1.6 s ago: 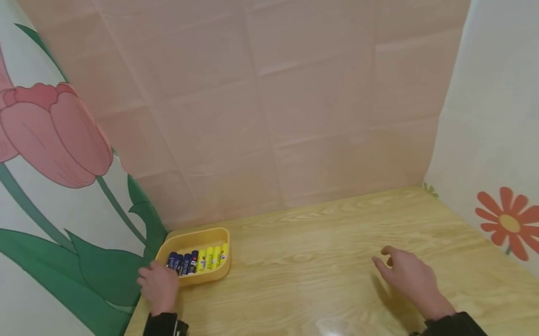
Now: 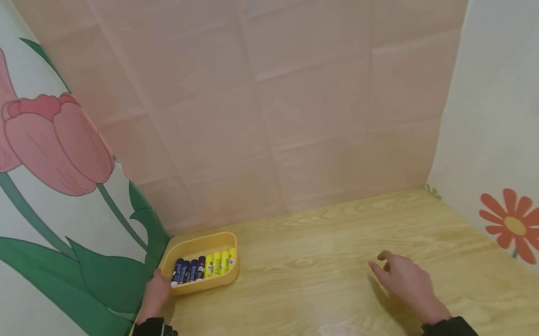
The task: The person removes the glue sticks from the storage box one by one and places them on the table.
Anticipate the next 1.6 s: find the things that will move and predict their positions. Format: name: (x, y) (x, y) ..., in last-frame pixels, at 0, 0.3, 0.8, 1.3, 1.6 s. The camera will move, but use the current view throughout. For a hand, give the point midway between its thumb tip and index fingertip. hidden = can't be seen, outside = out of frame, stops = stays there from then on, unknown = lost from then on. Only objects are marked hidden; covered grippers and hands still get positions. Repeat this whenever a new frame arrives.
yellow plastic storage box: (199, 263) (206, 264) (219, 268) (230, 270) (231, 269)
yellow glue stick: (232, 259) (239, 260) (252, 264) (264, 265) (264, 265)
yellow glue stick: (224, 262) (231, 263) (244, 268) (255, 269) (255, 269)
yellow glue stick: (216, 263) (223, 264) (236, 269) (247, 270) (247, 270)
left hand: (174, 275) (180, 276) (191, 280) (203, 284) (202, 284)

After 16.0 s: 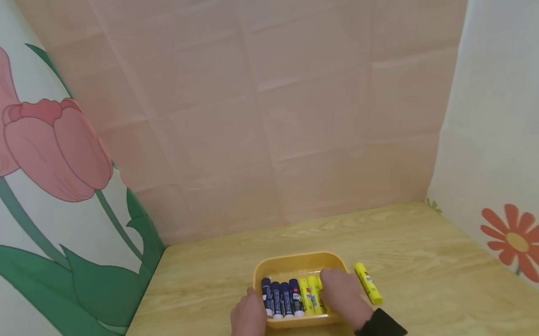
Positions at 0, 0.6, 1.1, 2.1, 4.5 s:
yellow glue stick: (324, 294) (323, 296) (322, 294) (332, 288) (386, 277)
right hand: (338, 290) (335, 288) (335, 288) (340, 277) (521, 220)

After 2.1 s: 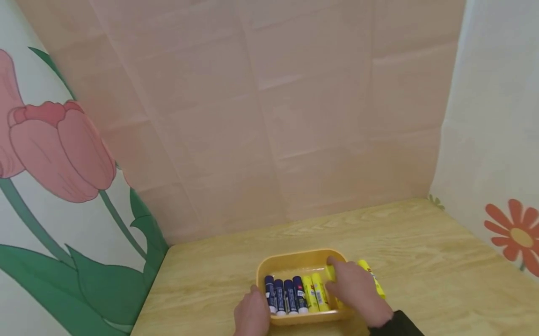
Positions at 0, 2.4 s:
yellow glue stick: (334, 285) (389, 274)
right hand: (342, 275) (525, 216)

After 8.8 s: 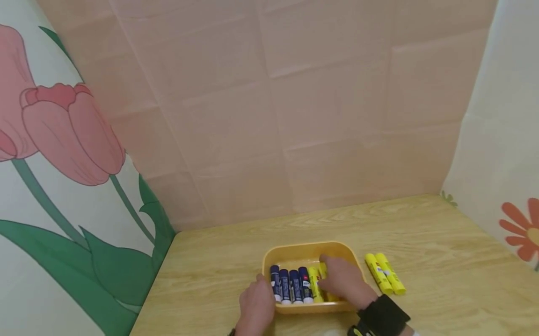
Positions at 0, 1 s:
yellow glue stick: (328, 281) (348, 268)
right hand: (334, 273) (356, 257)

